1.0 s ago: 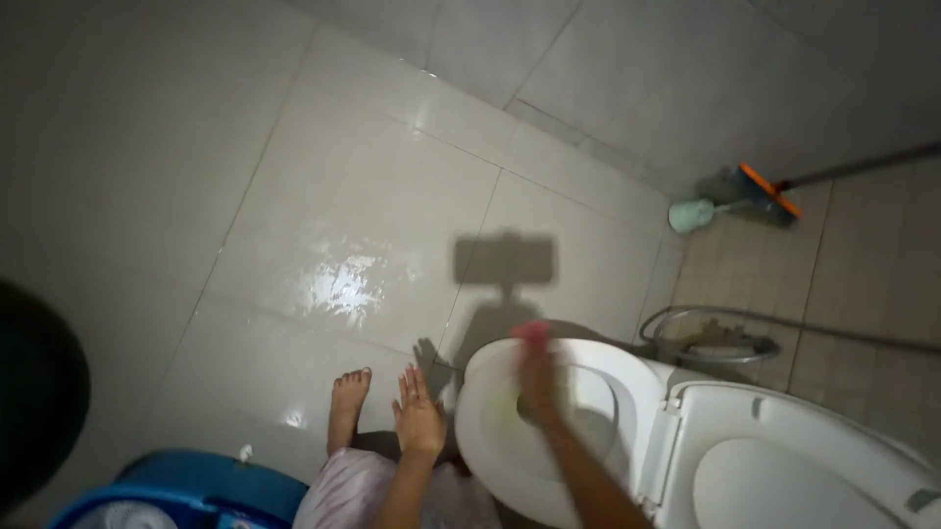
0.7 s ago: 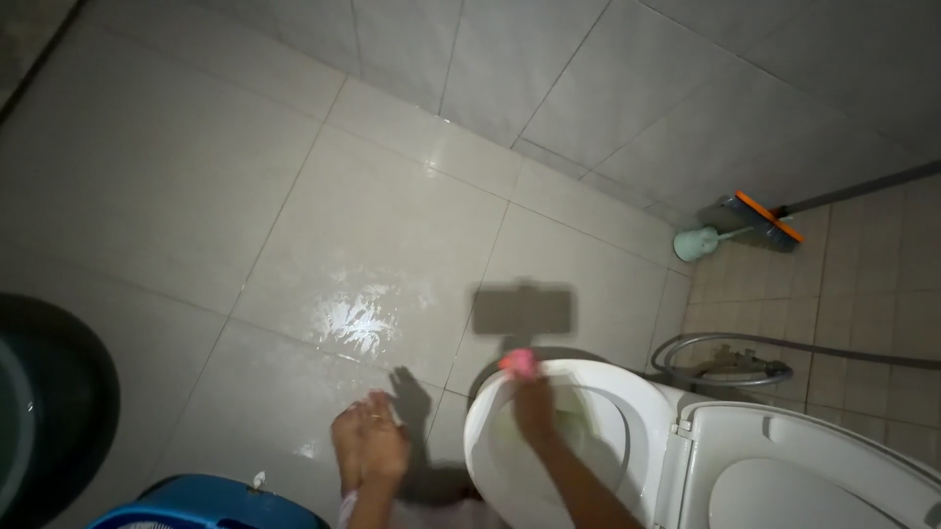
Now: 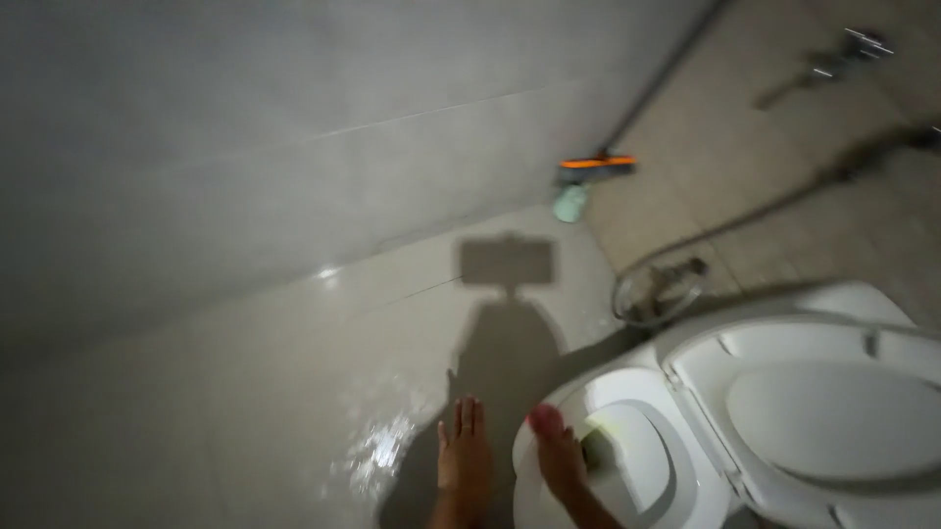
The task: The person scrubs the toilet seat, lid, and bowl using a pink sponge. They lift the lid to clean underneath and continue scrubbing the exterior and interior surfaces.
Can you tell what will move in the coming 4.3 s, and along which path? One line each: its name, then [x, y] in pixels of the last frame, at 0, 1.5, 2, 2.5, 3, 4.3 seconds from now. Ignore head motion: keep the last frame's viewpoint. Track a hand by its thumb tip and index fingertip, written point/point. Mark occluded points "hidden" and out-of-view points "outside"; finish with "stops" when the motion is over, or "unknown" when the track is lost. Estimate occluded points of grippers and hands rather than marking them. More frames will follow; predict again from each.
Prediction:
pink scrub brush with orange bristles: [545, 422] [660, 380] [621, 471] outside outside outside
left hand: [488, 447]/[479, 405] [698, 351]/[741, 341] [687, 387]/[727, 398] [626, 418]/[642, 423] [603, 416]/[604, 419] [592, 410]/[613, 408]
right hand: [549, 438]/[537, 406] [629, 358]/[660, 363] [649, 373]/[678, 389] outside outside outside

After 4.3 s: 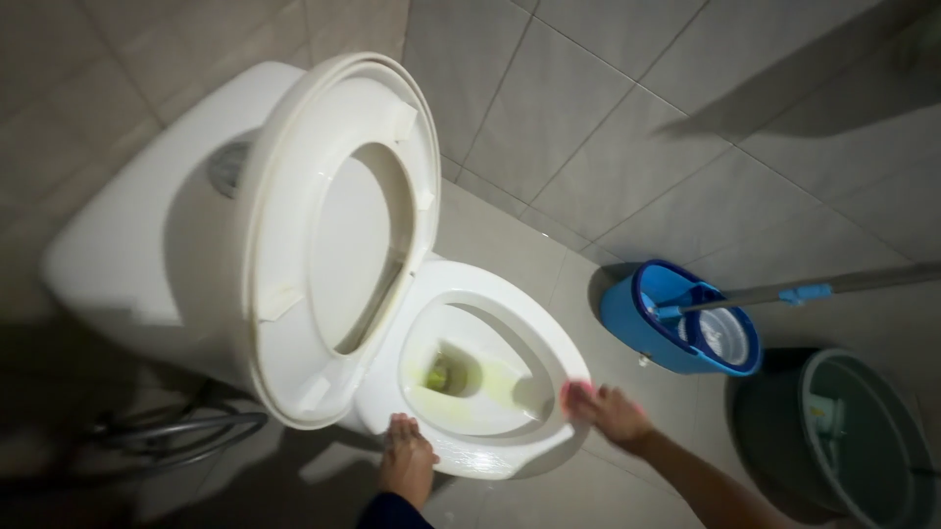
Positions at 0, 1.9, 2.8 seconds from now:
pink scrub brush with orange bristles: [578, 397] hidden [408, 421]
left hand: [434, 454]/[412, 427] outside outside

